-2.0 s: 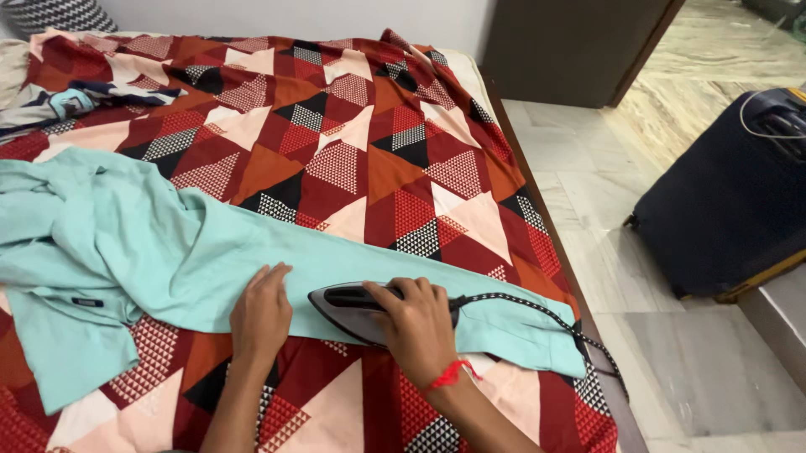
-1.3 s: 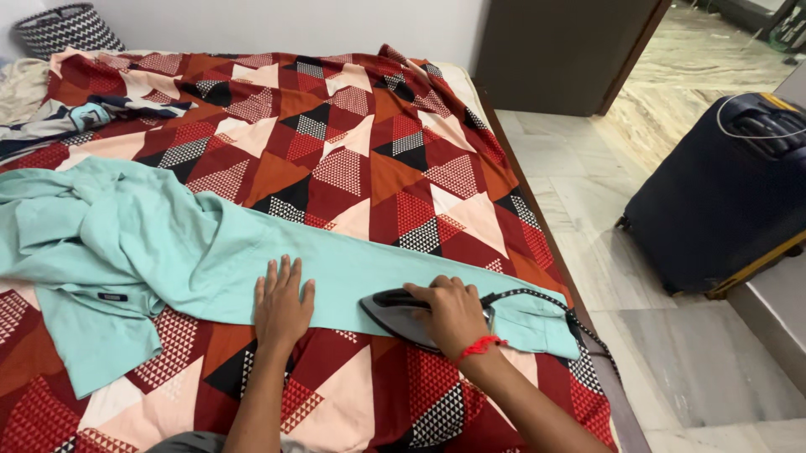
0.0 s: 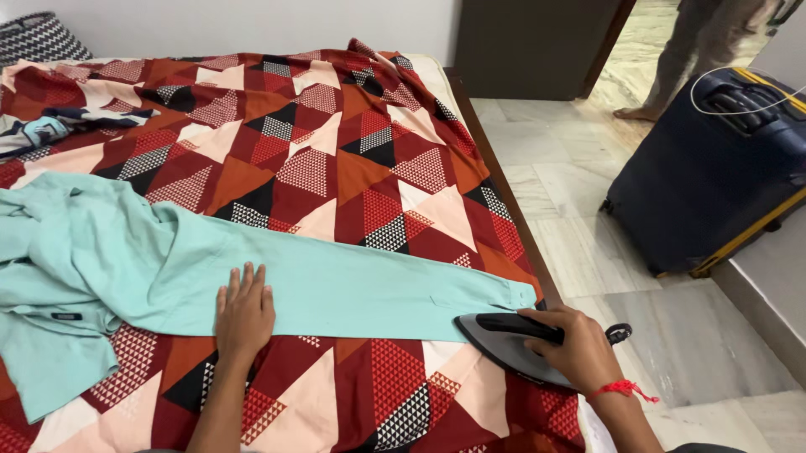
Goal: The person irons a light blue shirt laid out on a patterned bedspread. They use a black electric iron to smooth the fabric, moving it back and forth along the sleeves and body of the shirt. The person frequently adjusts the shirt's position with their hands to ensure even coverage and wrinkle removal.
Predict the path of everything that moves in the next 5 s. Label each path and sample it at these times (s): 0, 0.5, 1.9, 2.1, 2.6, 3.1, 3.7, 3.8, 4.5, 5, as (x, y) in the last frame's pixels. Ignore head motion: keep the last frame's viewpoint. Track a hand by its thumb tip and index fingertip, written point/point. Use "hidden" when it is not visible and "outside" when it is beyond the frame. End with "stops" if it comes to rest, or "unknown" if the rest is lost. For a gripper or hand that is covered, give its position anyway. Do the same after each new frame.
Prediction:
black and grey electric iron: (524, 344) (549, 341) (461, 309) (425, 317) (380, 308) (352, 293) (318, 280) (312, 276) (273, 262) (268, 255)
left hand: (268, 288)/(260, 267) (268, 289)/(258, 266) (267, 290)/(256, 267) (214, 301)/(195, 277) (171, 312)/(130, 321) (165, 322)/(159, 350) (164, 320)/(164, 344) stops
right hand: (526, 346)/(524, 312) (551, 339)/(550, 306) (462, 298)/(468, 266) (422, 310)/(426, 278) (376, 296)/(372, 271) (351, 279)/(349, 257) (321, 266)/(315, 241) (314, 264)/(308, 240) (268, 251)/(267, 226) (257, 246)/(263, 220)

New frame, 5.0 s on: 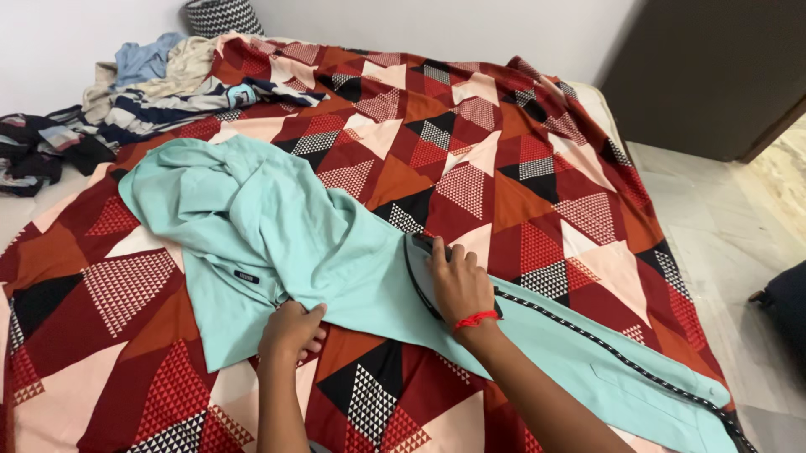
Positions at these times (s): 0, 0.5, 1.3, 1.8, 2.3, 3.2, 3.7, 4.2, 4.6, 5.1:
black and grey electric iron: (438, 274) (431, 265) (434, 306) (421, 293) (417, 309) (415, 325) (395, 314) (385, 332) (383, 338) (379, 347)
left hand: (323, 307)/(316, 329) (325, 308)/(316, 328) (324, 308)/(318, 334) (323, 312)/(317, 332) (316, 310)/(312, 321) (315, 314)/(312, 321) stops
right hand: (431, 262)/(441, 237) (431, 254)/(433, 227) (424, 288)/(439, 261) (411, 273)/(427, 252) (409, 293)/(417, 266) (410, 311)/(412, 284) (390, 299)/(391, 271) (376, 323)/(376, 295) (374, 330)/(371, 301) (371, 344)/(366, 313)

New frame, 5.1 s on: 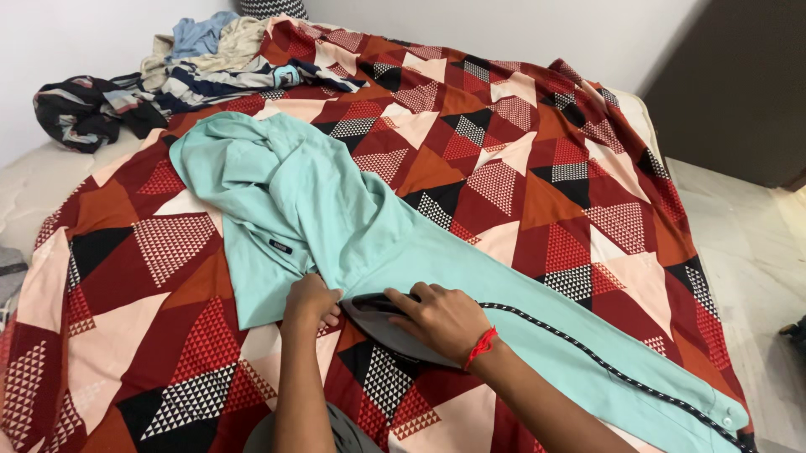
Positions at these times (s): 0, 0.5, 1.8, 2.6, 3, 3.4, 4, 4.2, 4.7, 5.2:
black and grey electric iron: (401, 325) (407, 319) (436, 291) (438, 291) (408, 321) (414, 310) (448, 280) (456, 272) (468, 257) (511, 280)
left hand: (338, 292)/(332, 301) (337, 289)/(333, 299) (337, 289)/(332, 301) (348, 287)/(333, 302) (346, 287)/(333, 303) (352, 297)/(341, 306) (351, 297)/(339, 309) (351, 297)/(338, 309) (350, 296)/(339, 308) (365, 273)/(350, 282)
right hand: (393, 321)/(391, 291) (403, 311)/(402, 283) (429, 272)/(436, 249) (430, 274)/(435, 253) (406, 316)/(402, 292) (412, 302)/(409, 277) (444, 263)/(447, 241) (451, 253)/(456, 231) (466, 237)/(474, 217) (508, 256)/(517, 238)

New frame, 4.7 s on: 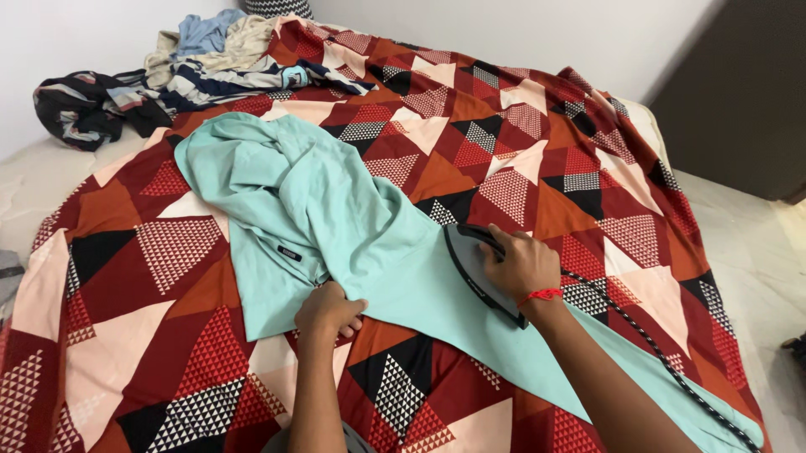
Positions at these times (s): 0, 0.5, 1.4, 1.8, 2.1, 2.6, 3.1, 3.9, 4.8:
black and grey electric iron: (485, 268) (529, 294) (440, 291) (441, 304) (443, 322) (458, 369) (497, 282) (513, 337) (534, 328)
left hand: (362, 303)/(350, 315) (379, 281)/(363, 290) (358, 286)/(370, 279) (352, 295)/(370, 281) (353, 299)/(366, 282) (358, 301)/(366, 281) (417, 274)/(419, 257) (425, 282)/(422, 253) (430, 270)/(429, 251)
right hand: (484, 248)/(491, 227) (527, 269)/(536, 250) (425, 276)/(438, 264) (422, 296)/(431, 281) (424, 313)/(433, 298) (440, 353)/(446, 337) (481, 263)/(491, 251) (496, 322)/(502, 308) (533, 310)/(541, 275)

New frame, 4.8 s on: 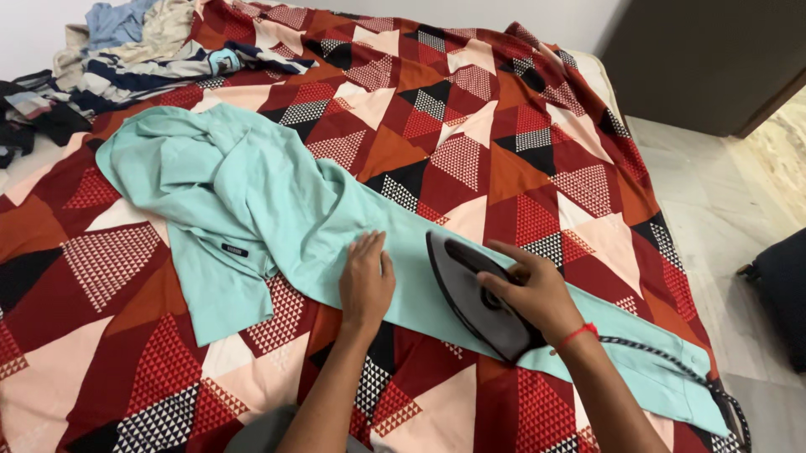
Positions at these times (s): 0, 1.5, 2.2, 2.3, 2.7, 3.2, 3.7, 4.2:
black and grey electric iron: (485, 296) (468, 309) (488, 325) (487, 324) (489, 322) (512, 327) (534, 349) (550, 335)
left hand: (383, 252)/(380, 233) (402, 267)/(393, 238) (398, 262)/(388, 233) (398, 263)/(388, 233) stops
right hand: (481, 279)/(488, 243) (474, 274)/(485, 252) (492, 290)/(502, 279) (491, 288)/(497, 280) (498, 282)/(501, 276) (522, 289)/(525, 279) (537, 318)/(557, 292) (552, 298)/(569, 275)

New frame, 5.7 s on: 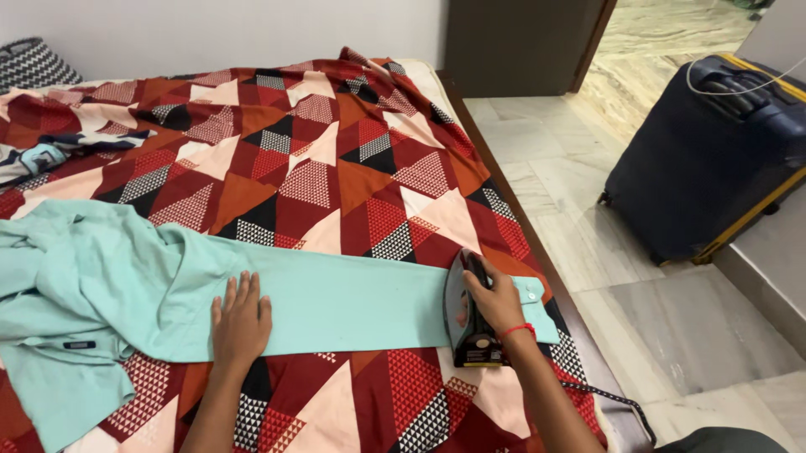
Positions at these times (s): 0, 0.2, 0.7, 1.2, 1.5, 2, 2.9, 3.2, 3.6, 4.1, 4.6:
black and grey electric iron: (471, 308) (473, 309) (490, 309) (498, 314) (495, 305) (508, 314) (547, 324) (551, 310) (566, 319) (577, 325) (592, 336)
left hand: (266, 299)/(254, 274) (319, 305)/(306, 277) (390, 297)/(368, 264) stops
right hand: (465, 274)/(469, 257) (467, 278)/(474, 257) (485, 277)/(491, 260) (493, 285)/(508, 264) (487, 272)/(497, 253) (499, 281)/(502, 259) (544, 291)/(553, 272) (549, 278)/(552, 261) (566, 287)/(564, 271) (579, 293)/(579, 275) (591, 306)/(590, 288)

